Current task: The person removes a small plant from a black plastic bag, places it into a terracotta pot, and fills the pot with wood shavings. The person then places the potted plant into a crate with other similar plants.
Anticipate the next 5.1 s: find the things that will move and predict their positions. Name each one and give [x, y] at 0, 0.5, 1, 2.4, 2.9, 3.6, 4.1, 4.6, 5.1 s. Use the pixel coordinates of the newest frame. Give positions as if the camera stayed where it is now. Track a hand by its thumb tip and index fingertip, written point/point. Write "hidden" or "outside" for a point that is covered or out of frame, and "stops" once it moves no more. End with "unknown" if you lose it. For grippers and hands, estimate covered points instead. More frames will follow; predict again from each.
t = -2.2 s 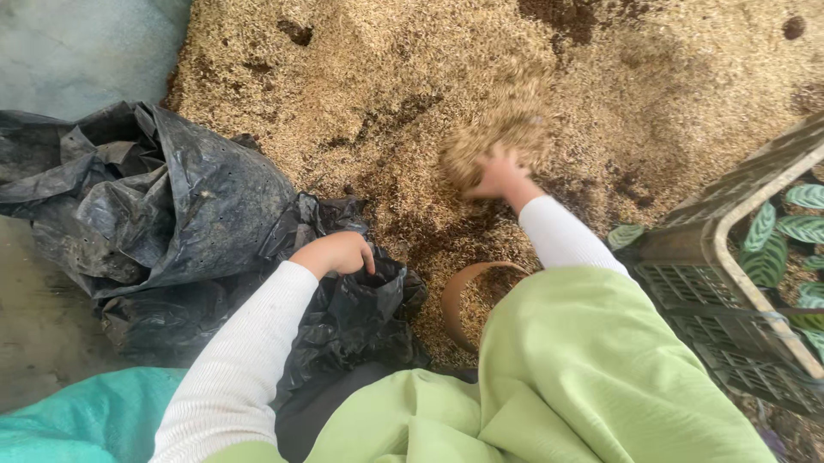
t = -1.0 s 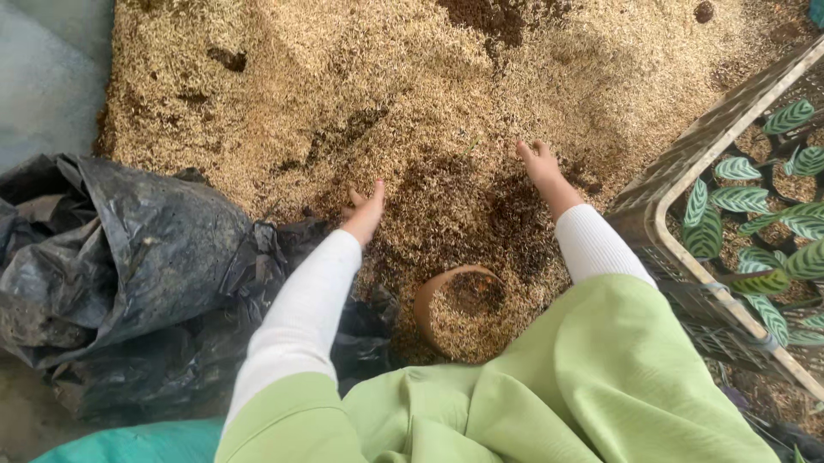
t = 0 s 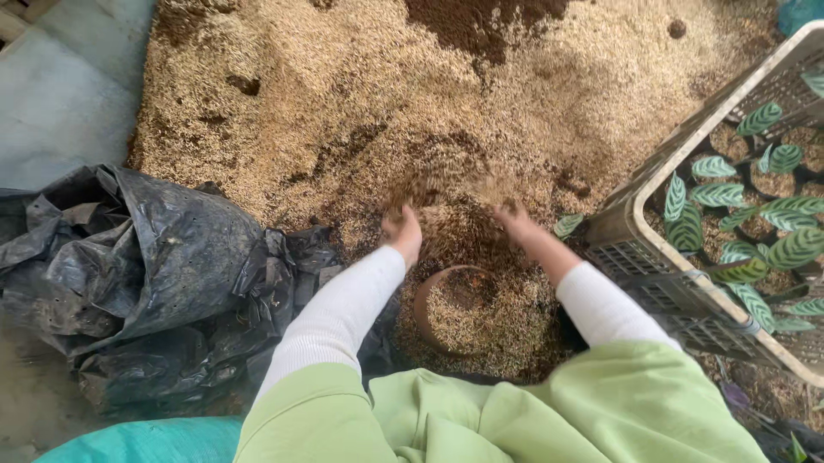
left hand: [405, 202]/[380, 220] [415, 168]/[401, 184] [346, 153]/[325, 175] [418, 162]/[416, 180] [442, 205]/[402, 208] [389, 173]/[384, 182] [319, 148]/[296, 174] [368, 133]/[373, 170] [415, 143]/[389, 157]
right hand: [494, 207]/[517, 209] [471, 176]/[469, 188] [547, 122]/[571, 133] [467, 161]/[473, 155] [469, 204]/[471, 205] [506, 165]/[512, 163] [504, 125]/[528, 132] [454, 118]/[466, 126] [430, 144]/[461, 133]

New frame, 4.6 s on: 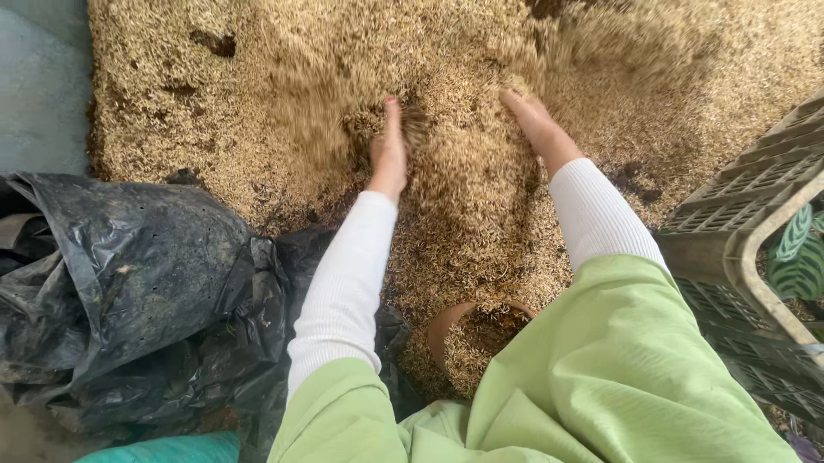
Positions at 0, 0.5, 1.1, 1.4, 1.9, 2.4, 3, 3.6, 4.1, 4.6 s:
small black plastic planting bag: hidden hidden hidden hidden hidden hidden hidden hidden [369, 359] [354, 375]
left hand: [385, 100]/[387, 142] [445, 120]/[409, 131] [436, 210]/[407, 209] [464, 209]/[447, 176] [444, 250]/[420, 260] [478, 195]/[444, 163] [477, 225]/[464, 221] [466, 196]/[483, 201] [384, 339]/[380, 305] [322, 392]/[358, 342]
right hand: [499, 91]/[509, 97] [465, 123]/[502, 106] [527, 211]/[538, 209] [491, 218]/[494, 200] [516, 248]/[526, 253] [499, 197]/[518, 161] [536, 236]/[537, 192] [460, 262]/[460, 209] [537, 287]/[544, 279] [499, 358]/[510, 347]

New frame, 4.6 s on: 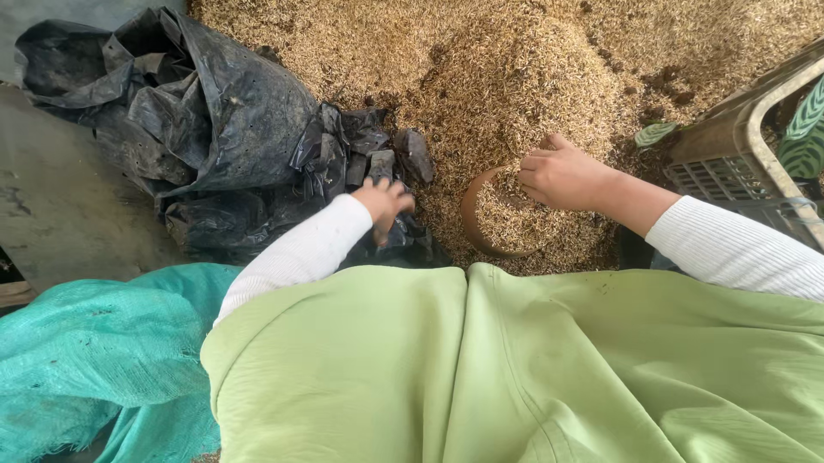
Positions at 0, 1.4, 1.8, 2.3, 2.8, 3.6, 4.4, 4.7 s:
small black plastic planting bag: [402, 234] [485, 120] [511, 133] [529, 170] [534, 172] [532, 165] [533, 169] [548, 164]
left hand: [375, 241]/[406, 208] [462, 115]/[468, 97] [483, 121]/[499, 98] [509, 152]/[512, 135] [518, 166]/[524, 129] [504, 160]/[520, 142] [502, 163]/[521, 133] [512, 157]/[523, 140]
right hand: [528, 193]/[539, 187] [527, 83]/[539, 59] [517, 111]/[522, 70] [525, 98]/[543, 63] [542, 176]/[528, 150] [559, 177]/[550, 170] [539, 181]/[523, 181] [546, 85]/[544, 73]

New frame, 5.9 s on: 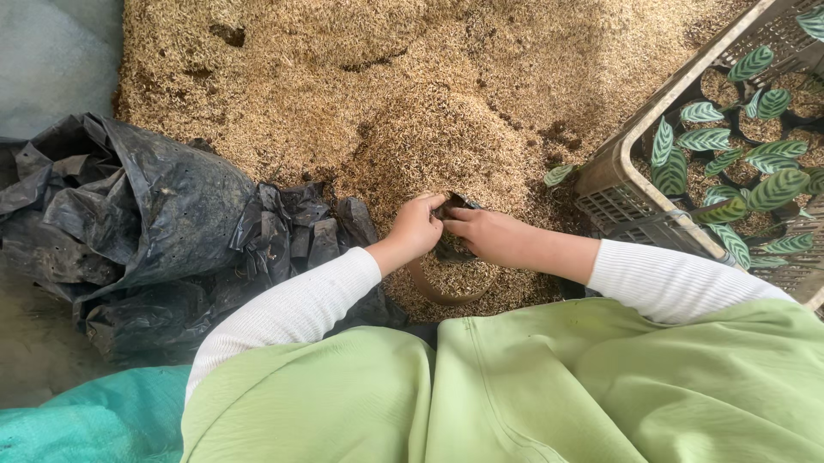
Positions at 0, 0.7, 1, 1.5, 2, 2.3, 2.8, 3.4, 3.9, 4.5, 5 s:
small black plastic planting bag: [457, 231] [466, 228] [463, 228] [465, 234] [475, 236] [483, 232] [477, 232] [461, 236] [469, 239] stops
seedling with one striped green leaf: [559, 175] [559, 175] [559, 175] [559, 175] [559, 175] [559, 175] [554, 185] [511, 147] [453, 196] [462, 210] [468, 207]
left hand: [435, 215]/[444, 193] [439, 230]/[453, 200] [440, 211]/[451, 207] [439, 226]/[453, 221] [442, 230]/[453, 213] [456, 242]/[462, 237] [453, 258]/[463, 252] [445, 203]/[471, 194] [453, 230]/[466, 201] [463, 241]/[465, 233] [456, 240]/[459, 230]
right hand: [473, 243]/[448, 227] [465, 242]/[456, 239] [472, 228]/[458, 226] [472, 249]/[459, 245] [505, 196]/[494, 190] [568, 212]/[564, 200] [561, 212]/[560, 203] [521, 175]/[511, 175] [470, 239]/[468, 227] [465, 252]/[464, 240] [487, 239]/[470, 235]

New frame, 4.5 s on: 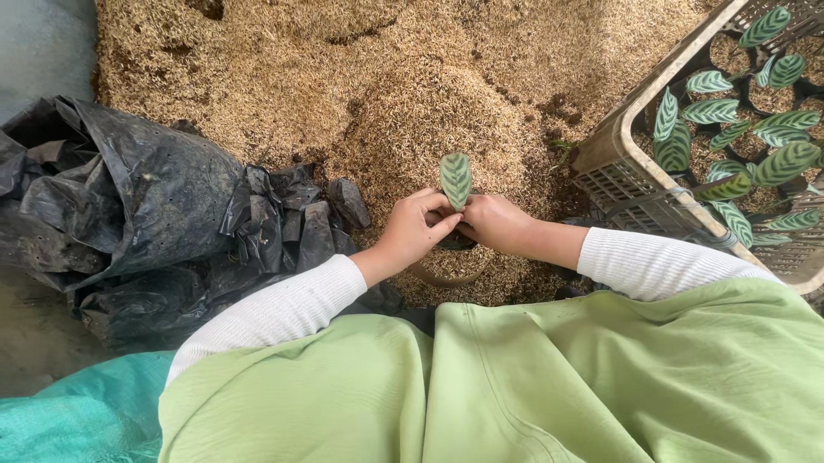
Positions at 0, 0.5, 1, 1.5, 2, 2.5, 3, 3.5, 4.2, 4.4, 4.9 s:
seedling with one striped green leaf: [455, 188] [462, 178] [472, 161] [475, 183] [491, 200] [486, 202] [477, 182] [477, 190] [486, 211] [484, 222] [479, 222]
left hand: [458, 220]/[460, 212] [451, 220]/[453, 209] [451, 218]/[453, 207] [452, 230]/[456, 219] [453, 237]/[458, 228] [453, 225]/[455, 218] [450, 201]/[448, 194] [465, 225]/[462, 216] [459, 223]/[458, 220] [457, 225]/[456, 220] [455, 220]/[456, 211]
right hand: [461, 231]/[460, 219] [483, 217]/[466, 214] [422, 172]/[419, 119] [455, 151]/[436, 127] [470, 215]/[427, 195] [481, 212]/[448, 193] [487, 172]/[481, 157] [465, 180]/[479, 161] [468, 210]/[438, 199] [497, 214]/[470, 208] [496, 219]/[476, 190]

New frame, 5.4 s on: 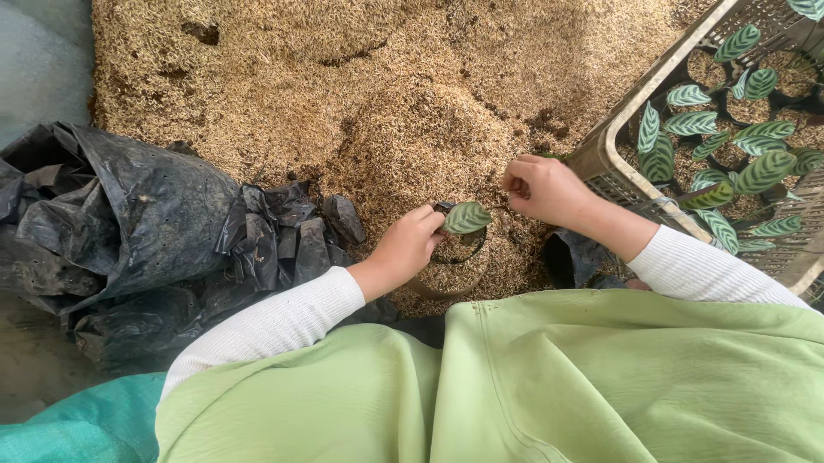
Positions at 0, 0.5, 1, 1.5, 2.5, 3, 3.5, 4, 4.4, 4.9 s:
seedling with one striped green leaf: [465, 220] [456, 208] [460, 209] [450, 205] [453, 202] [440, 209] [455, 208] [471, 227] stops
left hand: [442, 236]/[440, 227] [444, 233]/[439, 229] [446, 238]/[442, 231] [441, 236]/[439, 228] [446, 228]/[446, 223] [451, 237]/[448, 230] [453, 240]/[449, 228] [457, 253]/[455, 242] stops
right hand: [516, 197]/[511, 188] [490, 218]/[487, 211] [515, 181]/[517, 177] [471, 253]/[456, 240] [467, 280]/[449, 261] [496, 188]/[482, 191] [437, 187]/[430, 172] [433, 215]/[411, 211] [490, 228]/[477, 210] [503, 156]/[478, 129]

